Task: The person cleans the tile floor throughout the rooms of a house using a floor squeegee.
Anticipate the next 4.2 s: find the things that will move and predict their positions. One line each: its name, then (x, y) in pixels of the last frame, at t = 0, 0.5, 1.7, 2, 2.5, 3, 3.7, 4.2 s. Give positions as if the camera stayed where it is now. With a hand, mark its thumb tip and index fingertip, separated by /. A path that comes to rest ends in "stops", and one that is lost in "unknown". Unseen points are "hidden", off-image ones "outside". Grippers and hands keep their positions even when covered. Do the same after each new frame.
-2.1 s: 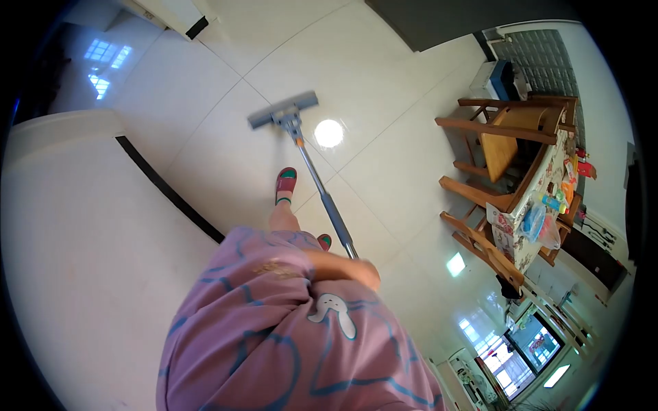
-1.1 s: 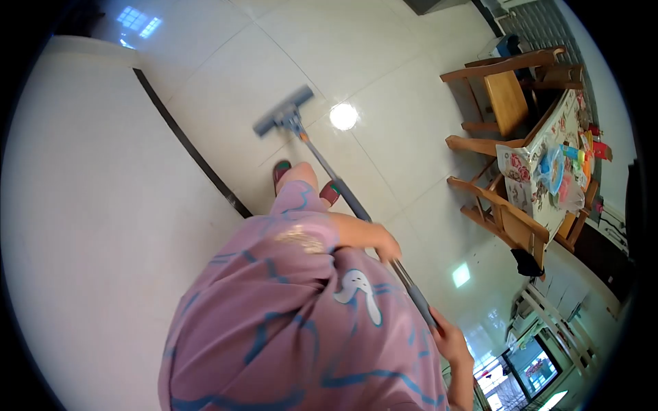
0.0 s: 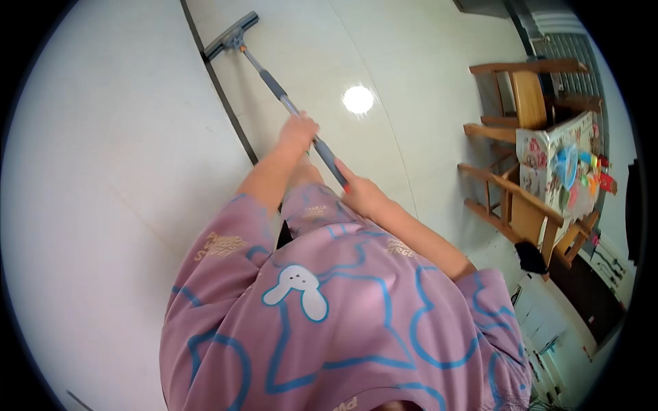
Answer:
gray long-handled floor squeegee: (278, 90) (387, 263) (376, 288) (395, 323) (395, 243) (423, 267) (445, 272) (518, 187)
left hand: (308, 136)/(311, 134) (416, 329)/(419, 325) (390, 311)/(390, 310) (405, 362)/(406, 361) (385, 243)/(392, 231) (413, 294)/(423, 291) (432, 307)/(431, 308) (503, 200)/(507, 183)
right hand: (345, 192)/(338, 157) (443, 376)/(450, 361) (417, 358)/(418, 345) (419, 400)/(425, 390) (413, 310)/(415, 296) (428, 335)/(428, 327) (440, 347)/(435, 350) (520, 245)/(518, 235)

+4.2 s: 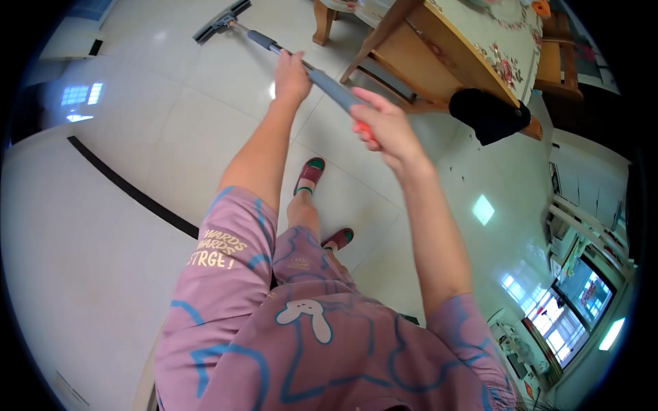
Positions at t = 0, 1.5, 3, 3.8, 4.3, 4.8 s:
gray long-handled floor squeegee: (269, 45) (401, 242) (471, 288) (326, 271) (422, 310) (364, 345)
left hand: (320, 73)/(301, 51) (409, 286)/(407, 280) (484, 325)/(484, 318) (354, 268)/(353, 261) (454, 296)/(462, 289) (404, 330)/(404, 325)
right hand: (356, 110)/(355, 96) (443, 335)/(443, 323) (512, 358)/(515, 350) (398, 312)/(388, 296) (512, 341)/(506, 330) (505, 371)/(500, 359)

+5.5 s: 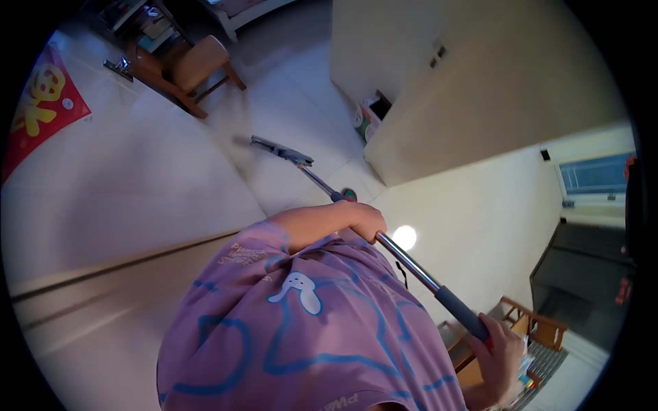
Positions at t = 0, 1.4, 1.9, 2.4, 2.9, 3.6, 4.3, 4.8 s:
gray long-handled floor squeegee: (341, 200) outside outside (329, 36) (311, 77) (319, 23) outside outside
tiny dark screw-like piece: hidden hidden hidden (304, 3) (291, 31) (328, 0) outside hidden
left hand: (370, 244)/(371, 240) (316, 8)/(320, 11) (316, 4)/(319, 7) (305, 12)/(305, 14) (292, 31)/(289, 31) (325, 1)/(325, 3) outside outside
right hand: (473, 343)/(484, 320) outside outside (307, 7)/(307, 11) (298, 27)/(300, 29) (304, 14)/(305, 21) outside outside

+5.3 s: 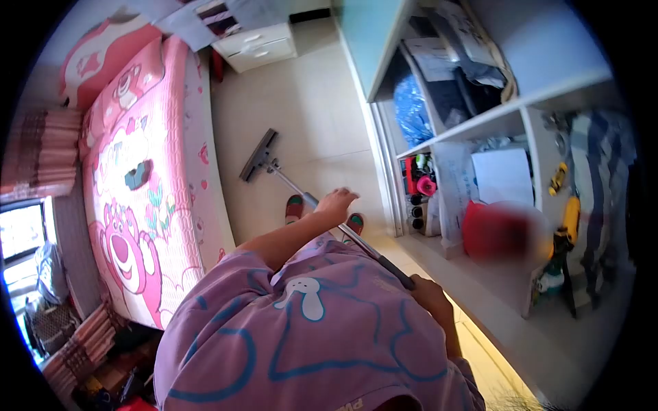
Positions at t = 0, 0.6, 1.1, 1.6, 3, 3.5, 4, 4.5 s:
gray long-handled floor squeegee: (314, 203) (266, 172) (221, 143) (309, 272) (328, 245) (325, 119) (353, 288) (372, 332)
left hand: (350, 210)/(356, 197) (289, 208)/(290, 205) (234, 168)/(237, 162) (324, 316)/(324, 314) (327, 299)/(331, 302) (323, 140)/(328, 133) (345, 324)/(350, 319) (377, 367)/(378, 365)
right hand: (404, 293)/(413, 286) (331, 292)/(336, 262) (233, 217)/(242, 200) (354, 386)/(363, 373) (327, 377)/(330, 376) (333, 209)/(341, 201) (357, 391)/(356, 386) outside

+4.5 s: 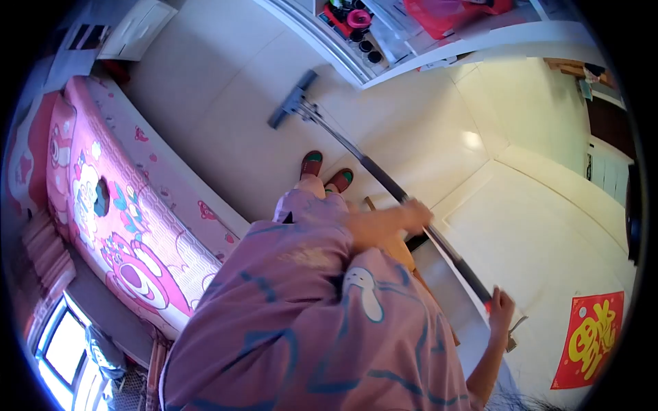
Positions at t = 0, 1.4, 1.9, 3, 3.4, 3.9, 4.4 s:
gray long-handled floor squeegee: (383, 179) (448, 155) (383, 205) (557, 112) (573, 97) (581, 95) (562, 108)
left hand: (418, 226)/(418, 223) (509, 159)/(507, 153) (404, 192)/(397, 177) (531, 118)/(525, 104) (559, 106)/(553, 91) (590, 99)/(588, 97) (565, 103)/(564, 102)
right hand: (497, 288)/(495, 305) (575, 175)/(569, 156) (484, 196)/(467, 186) (589, 117)/(587, 116) (599, 103)/(596, 100) unknown

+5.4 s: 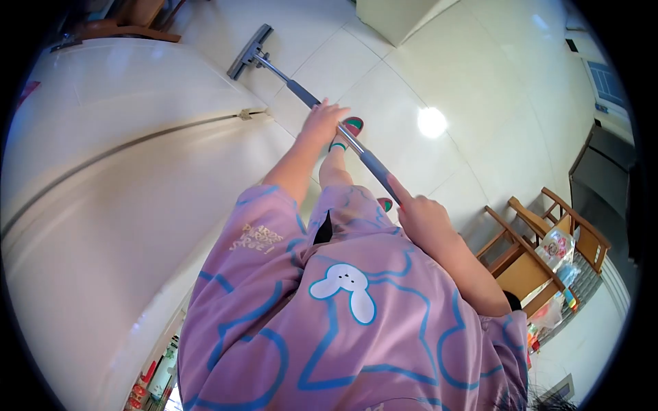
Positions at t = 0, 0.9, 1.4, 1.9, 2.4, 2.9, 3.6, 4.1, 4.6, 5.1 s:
gray long-handled floor squeegee: (306, 97) (408, 234) (407, 230) (424, 229) (404, 136) (415, 264) (409, 271) (453, 266) (338, 340) (361, 322)
left hand: (334, 119)/(346, 106) (425, 269)/(424, 268) (419, 260)/(423, 257) (429, 273)/(429, 274) (382, 134)/(390, 116) (392, 285)/(400, 282) (378, 284)/(376, 284) (422, 246)/(440, 244) (311, 361)/(314, 363) (344, 334)/(345, 333)
right hand: (408, 212)/(394, 177) (455, 345)/(463, 331) (442, 345)/(450, 339) (453, 347)/(450, 349) (434, 252)/(441, 236) (385, 366)/(395, 358) (351, 360)/(361, 347) (408, 321)/(412, 308) (299, 398)/(302, 393) (328, 380)/(336, 376)

